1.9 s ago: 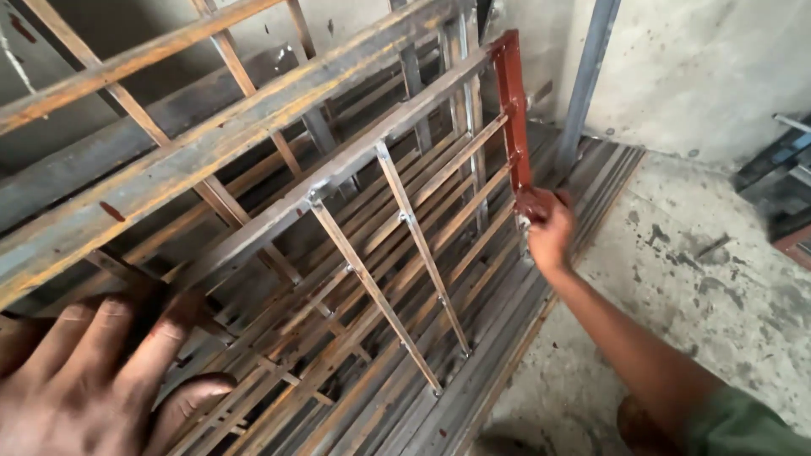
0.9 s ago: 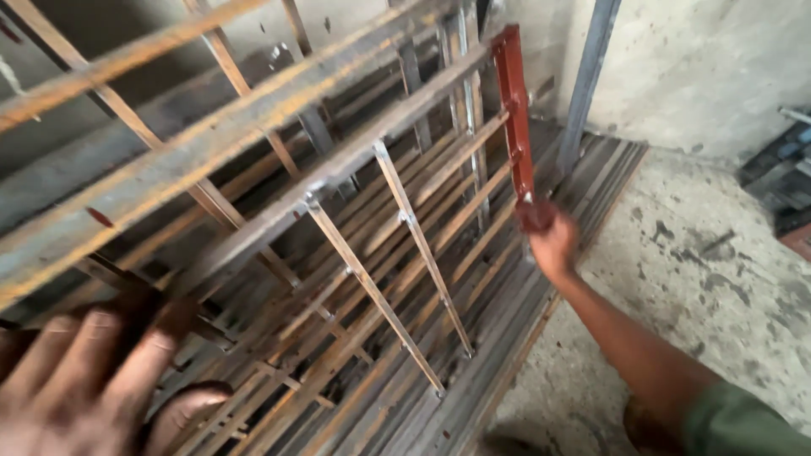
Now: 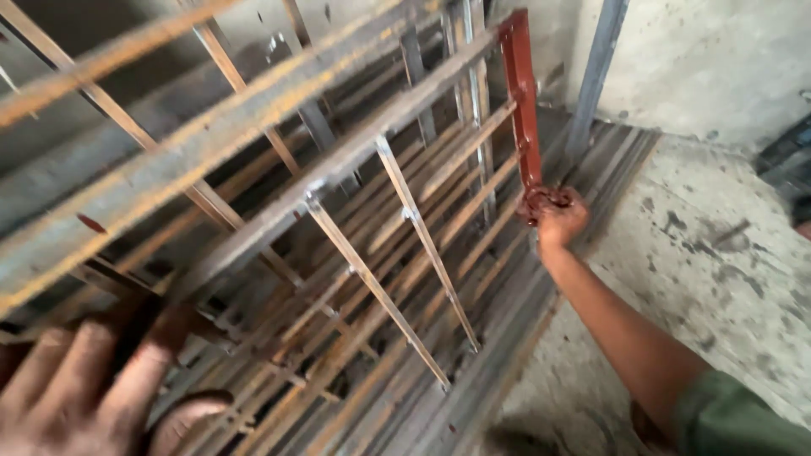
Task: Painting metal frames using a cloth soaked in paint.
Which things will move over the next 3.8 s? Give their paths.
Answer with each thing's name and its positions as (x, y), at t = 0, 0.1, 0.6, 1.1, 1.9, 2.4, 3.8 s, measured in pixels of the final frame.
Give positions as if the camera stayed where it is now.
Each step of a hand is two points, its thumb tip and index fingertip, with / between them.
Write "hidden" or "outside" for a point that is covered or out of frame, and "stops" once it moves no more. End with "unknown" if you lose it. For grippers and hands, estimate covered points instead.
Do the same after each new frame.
red paint-soaked cloth: (541, 203) (542, 207) (536, 201) (539, 219) (529, 220) (524, 216) (550, 246)
left hand: (214, 395)/(176, 301) (217, 397)/(180, 302) (219, 394)/(175, 304) (215, 391)/(174, 307) (211, 400)/(158, 311) (205, 403)/(157, 311) (215, 353)/(177, 285)
right hand: (537, 192)/(552, 202) (536, 198)/(549, 210) (535, 192)/(548, 195) (529, 214)/(544, 216) (523, 214)/(533, 214) (522, 218)/(518, 208) (552, 242)/(550, 232)

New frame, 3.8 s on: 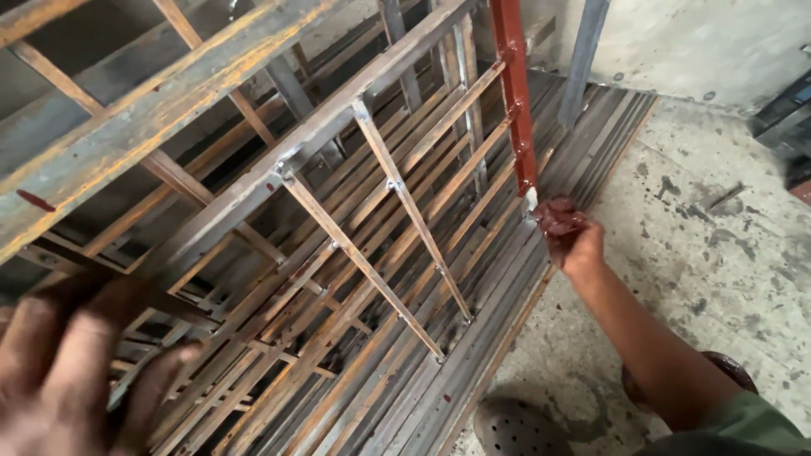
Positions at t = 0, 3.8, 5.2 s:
red paint-soaked cloth: (558, 219) (530, 256) (525, 242)
partly red-painted metal grille frame: (304, 281) hidden (258, 367)
right hand: (560, 216)/(557, 204) (521, 242)/(536, 253) (528, 241)/(520, 240)

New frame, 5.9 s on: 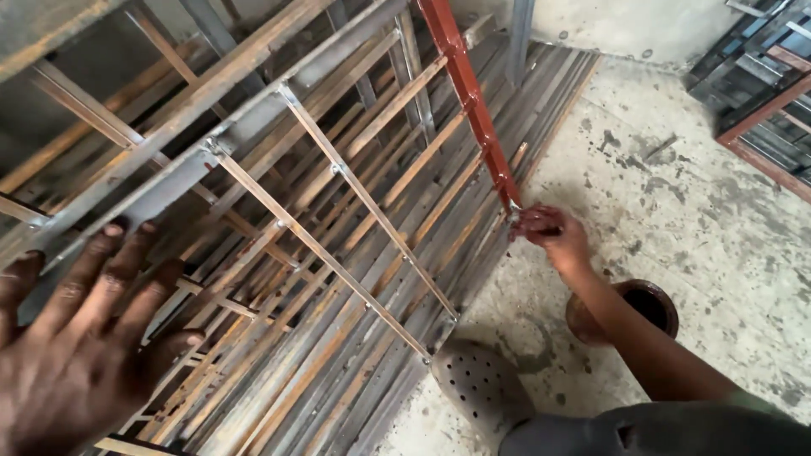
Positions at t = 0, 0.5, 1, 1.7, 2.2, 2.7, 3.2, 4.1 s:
red paint-soaked cloth: (533, 224) (496, 255) (510, 245) (525, 211) (549, 204) (535, 191) (526, 215) (520, 187)
partly red-painted metal grille frame: (257, 285) (256, 282) (252, 285) (256, 284) (239, 286) (247, 284) (247, 286) (251, 302)
left hand: (185, 337)/(173, 253) (187, 326)/(157, 260) (193, 337)/(177, 269) (191, 345)/(163, 272) (177, 340)/(143, 272) (183, 341)/(143, 275) (179, 349)/(141, 292) (182, 355)/(167, 276)
right hand: (530, 235)/(527, 213) (495, 258)/(490, 248) (504, 248)/(496, 248) (522, 217)/(519, 199) (541, 206)/(543, 187) (525, 193)/(535, 184) (527, 216)/(519, 208) (514, 189)/(509, 178)

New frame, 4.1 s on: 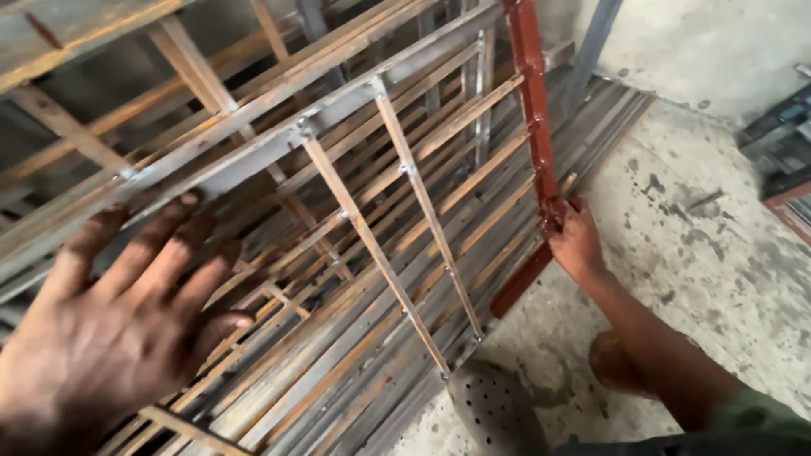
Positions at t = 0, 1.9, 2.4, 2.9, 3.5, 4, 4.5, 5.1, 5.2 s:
red paint-soaked cloth: (555, 218) (517, 232) (513, 236) (503, 253) (389, 323) (361, 375) (359, 382) (364, 370) (424, 317)
partly red-painted metal grille frame: (304, 279) (239, 271) stops
right hand: (548, 219)/(545, 206) (517, 255)/(496, 246) (515, 258)/(492, 249) (506, 266)/(491, 246) (409, 328)/(385, 330) (390, 367)/(363, 372) (396, 369)/(359, 378) (386, 368)/(355, 371) (424, 330)/(398, 330)

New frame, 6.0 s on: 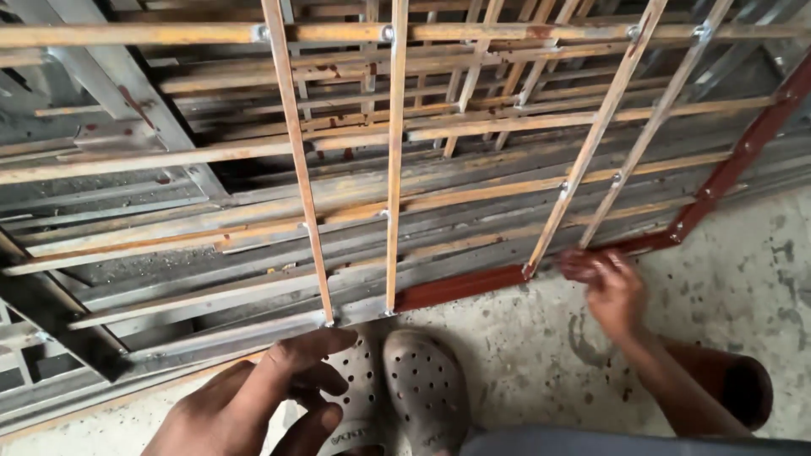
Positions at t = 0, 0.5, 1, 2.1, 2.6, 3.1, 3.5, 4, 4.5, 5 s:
red paint-soaked cloth: (582, 265) (540, 279) (553, 278) (570, 271) (559, 267) (555, 260) (554, 255) (556, 266) (549, 267) (588, 267)
left hand: (331, 413)/(340, 347) (339, 404)/(343, 327) (338, 405)/(341, 327) (317, 422)/(333, 345) (322, 422)/(339, 345) (326, 409)/(342, 339) (325, 393)/(341, 335) (328, 412)/(346, 345) (334, 416)/(352, 342) (331, 422)/(338, 343)
right hand: (585, 280)/(566, 273) (555, 290)/(547, 268) (564, 285)/(553, 267) (596, 289)/(558, 267) (579, 277)/(553, 262) (582, 274)/(555, 246) (565, 274)/(555, 235) (539, 277)/(555, 257) (536, 273)/(544, 259) (579, 277)/(579, 246)

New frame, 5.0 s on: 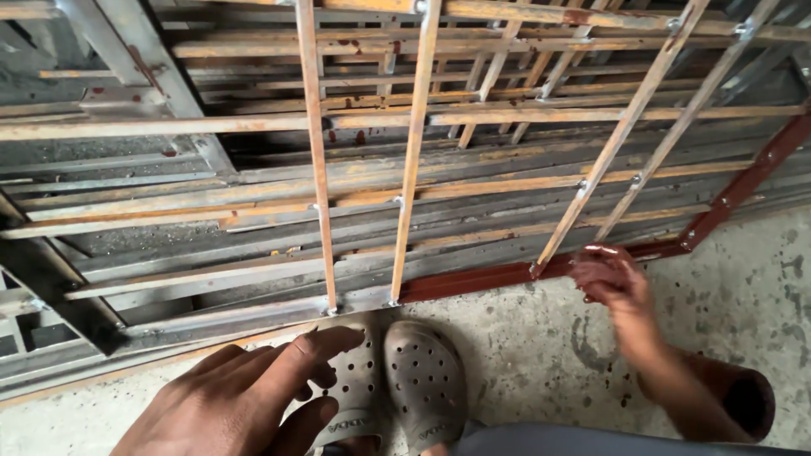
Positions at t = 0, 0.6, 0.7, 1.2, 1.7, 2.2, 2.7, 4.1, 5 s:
red paint-soaked cloth: (596, 272) (525, 260) (523, 261) (520, 267) (567, 312) (493, 310) (555, 296) (622, 251) (614, 268)
left hand: (336, 414)/(347, 333) (322, 414)/(336, 349) (320, 412)/(334, 351) (325, 411)/(339, 353) (329, 411)/(342, 350) (330, 417)/(348, 353) (323, 401)/(347, 360) (325, 404)/(337, 368) (323, 412)/(343, 369)
right hand: (586, 281)/(588, 250) (542, 282)/(519, 273) (541, 282)/(519, 270) (544, 291)/(515, 275) (569, 328)/(554, 281) (498, 297)/(510, 268) (568, 278)/(546, 275) (608, 260)/(606, 240) (600, 272)/(600, 256)

